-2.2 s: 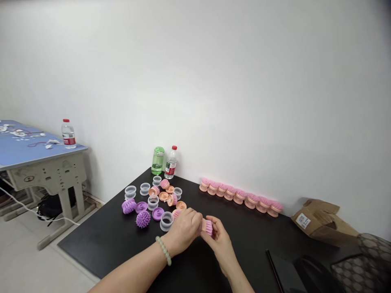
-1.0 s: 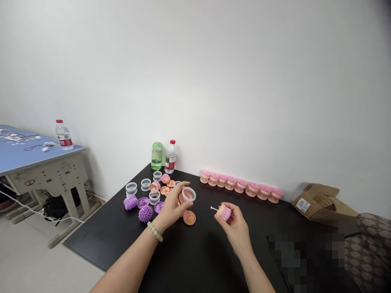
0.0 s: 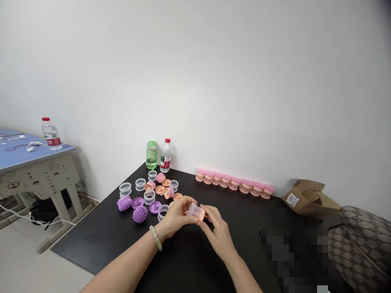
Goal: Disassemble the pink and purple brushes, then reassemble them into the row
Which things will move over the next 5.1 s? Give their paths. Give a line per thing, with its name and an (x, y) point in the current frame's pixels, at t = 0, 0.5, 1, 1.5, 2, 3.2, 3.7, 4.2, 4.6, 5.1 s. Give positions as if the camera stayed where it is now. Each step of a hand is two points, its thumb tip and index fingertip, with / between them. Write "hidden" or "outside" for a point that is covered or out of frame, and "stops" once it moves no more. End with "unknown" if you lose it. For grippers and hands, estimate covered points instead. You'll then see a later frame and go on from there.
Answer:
pink brush head: (202, 207) (194, 199) (186, 191) stops
clear plastic brush cup: (194, 212) (193, 216) (186, 191) hidden hidden (178, 183) stops
peach brush lid: (201, 215) (198, 223) (213, 203) (200, 200) (187, 189) stops
pink brush head: (268, 189) (268, 189) (268, 189) (268, 189) (268, 189) (268, 189) (265, 185) (263, 193) (203, 214) (218, 212)
clear plastic brush cup: (266, 193) (266, 193) (266, 193) (266, 193) (266, 193) (266, 193) (264, 196) (262, 200) (246, 204) (222, 210)
peach brush lid: (265, 196) (265, 196) (265, 196) (265, 196) (265, 196) (265, 196) (263, 193) (261, 204) (190, 224) hidden
left hand: (202, 221)/(197, 206) (197, 202)/(191, 213) (186, 195)/(188, 184) (184, 186)/(185, 186) unknown
right hand: (199, 219)/(199, 206) (203, 224)/(195, 217) (211, 204)/(216, 205) (198, 199)/(201, 202) (187, 192)/(189, 191) (230, 188)/(234, 183) (260, 188)/(262, 183) (254, 188)/(258, 185) (187, 218)/(193, 206) (199, 210)/(202, 209)

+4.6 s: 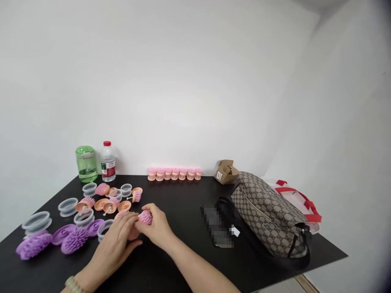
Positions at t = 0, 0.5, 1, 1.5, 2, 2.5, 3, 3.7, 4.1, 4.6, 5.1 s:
pink brush head: (145, 217) (159, 210) (149, 221) (148, 220) (148, 220) (148, 220) (152, 222) (158, 215) (153, 213) (146, 210) (146, 210)
clear plastic brush cup: (188, 191) (168, 204) (139, 223) (141, 223) (142, 223) (140, 224) (136, 233) (123, 213) (135, 220) (139, 223) (132, 241)
peach brush lid: (134, 233) hidden hidden hidden hidden hidden (128, 244) (128, 213) (143, 220) (145, 225) (159, 219)
left hand: (140, 237)/(140, 219) (145, 213)/(152, 209) (138, 228)/(140, 218) (137, 225)/(141, 219) (137, 225)/(141, 219) (142, 224)/(142, 215) (138, 235)/(141, 223) (127, 218)/(128, 204) (141, 232)/(139, 213) (145, 227)/(142, 219) (135, 253)/(142, 226)
right hand: (133, 227)/(140, 212) (145, 213)/(150, 211) (145, 232)/(144, 214) (144, 227)/(151, 204) (146, 223)/(147, 213) (144, 229)/(148, 212) (151, 229)/(151, 212) (154, 219)/(159, 210) (146, 227)/(147, 209) (145, 231)/(145, 216) (158, 218)/(162, 215)

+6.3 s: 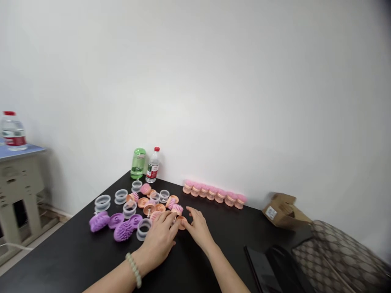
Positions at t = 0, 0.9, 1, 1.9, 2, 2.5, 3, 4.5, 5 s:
pink brush head: (241, 199) (240, 205) (240, 205) (201, 236) (200, 236) (204, 236) (198, 235) (209, 227) (206, 242)
clear plastic brush cup: (239, 203) (239, 210) (239, 211) (190, 239) (189, 239) (189, 238) (186, 237) (183, 235) (180, 230)
peach brush lid: (238, 206) (238, 214) (238, 214) (215, 225) (211, 227) (184, 239) (183, 239) (185, 249) (188, 234)
left hand: (170, 239)/(183, 221) (192, 240)/(198, 238) (194, 243)/(200, 240) (186, 245)/(182, 236) (185, 241)/(181, 237) (184, 243)/(180, 233) (183, 241)/(180, 231) (176, 236)/(185, 222) (186, 241)/(180, 221)

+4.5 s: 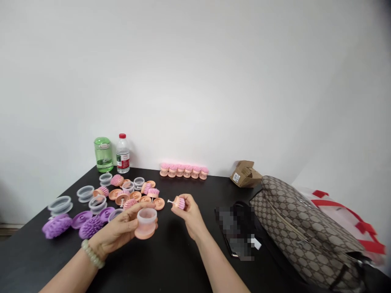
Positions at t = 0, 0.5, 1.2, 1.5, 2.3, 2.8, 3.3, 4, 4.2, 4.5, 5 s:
pink brush head: (179, 203) (177, 217) (176, 214) (176, 214) (176, 214) (177, 214) (154, 222) hidden hidden hidden hidden
clear plastic brush cup: (147, 219) (147, 214) (141, 213) (146, 219) (127, 233) (128, 230) (130, 229) (111, 231) stops
peach brush lid: (145, 232) (141, 220) (133, 221) (139, 230) (132, 243) (119, 246) stops
pink brush head: (203, 170) (203, 170) (203, 170) (203, 170) (203, 170) (203, 170) (203, 170) (203, 171) (203, 171) (204, 173) (197, 182)
clear plastic brush cup: (203, 174) (203, 174) (203, 174) (203, 174) (203, 174) (203, 174) (203, 174) (202, 176) (202, 175) (203, 176) (192, 186)
peach brush lid: (203, 177) (203, 177) (203, 177) (203, 177) (203, 177) (203, 177) (203, 177) (201, 179) (202, 178) (202, 179) (190, 189)
left hand: (140, 221)/(155, 205) (154, 222)/(150, 205) (146, 203)/(140, 212) (151, 221)/(146, 215) (126, 242)/(140, 225) (132, 245)/(138, 221) (138, 242)/(141, 222) unknown
right hand: (171, 208)/(178, 199) (163, 221)/(165, 201) (164, 222)/(161, 221) (155, 223)/(152, 214) (150, 247)/(142, 238) (178, 220)/(176, 202) (161, 227)/(155, 212) (198, 174)/(201, 171) (200, 171)/(204, 167) (201, 173)/(204, 170) (192, 180)/(198, 177)

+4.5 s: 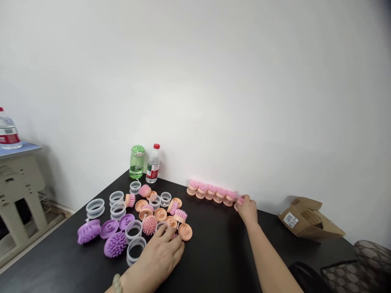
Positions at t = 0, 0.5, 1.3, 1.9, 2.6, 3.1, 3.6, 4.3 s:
pink brush head: (241, 200) (236, 217) (193, 268) (192, 267) (194, 281) (219, 257) (203, 259) hidden
clear plastic brush cup: (239, 204) (228, 221) (181, 269) (180, 271) (178, 275) (170, 291) (171, 266) (171, 262)
peach brush lid: (237, 208) (224, 224) hidden hidden (171, 273) outside (179, 272) (201, 276)
left hand: (178, 250)/(183, 246) (182, 269)/(193, 241) (178, 260)/(181, 254) (173, 258)/(184, 249) (187, 285)/(182, 258) (169, 286)/(184, 238) (181, 269)/(177, 234) (175, 248)/(173, 240)
right hand: (237, 200)/(241, 197) (231, 211)/(237, 207) (182, 269)/(185, 246) (187, 277)/(187, 238) (185, 281)/(184, 263) (216, 253)/(213, 236) (197, 255)/(199, 234) (198, 270)/(201, 261)

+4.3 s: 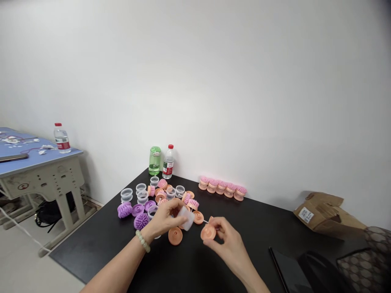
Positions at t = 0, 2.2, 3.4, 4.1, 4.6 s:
pink brush head: (241, 190) (237, 191) (208, 237) stops
clear plastic brush cup: (239, 195) (236, 195) (197, 236) stops
peach brush lid: (238, 198) (234, 198) hidden (190, 240) (192, 240)
left hand: (189, 218)/(188, 215) (198, 224)/(198, 227) (202, 239)/(201, 230) (196, 239)/(198, 232) (198, 239)/(198, 235)
right hand: (208, 238)/(210, 232) (235, 190)/(239, 188) (201, 243)/(205, 229) (204, 247)/(205, 224) (204, 246)/(204, 229)

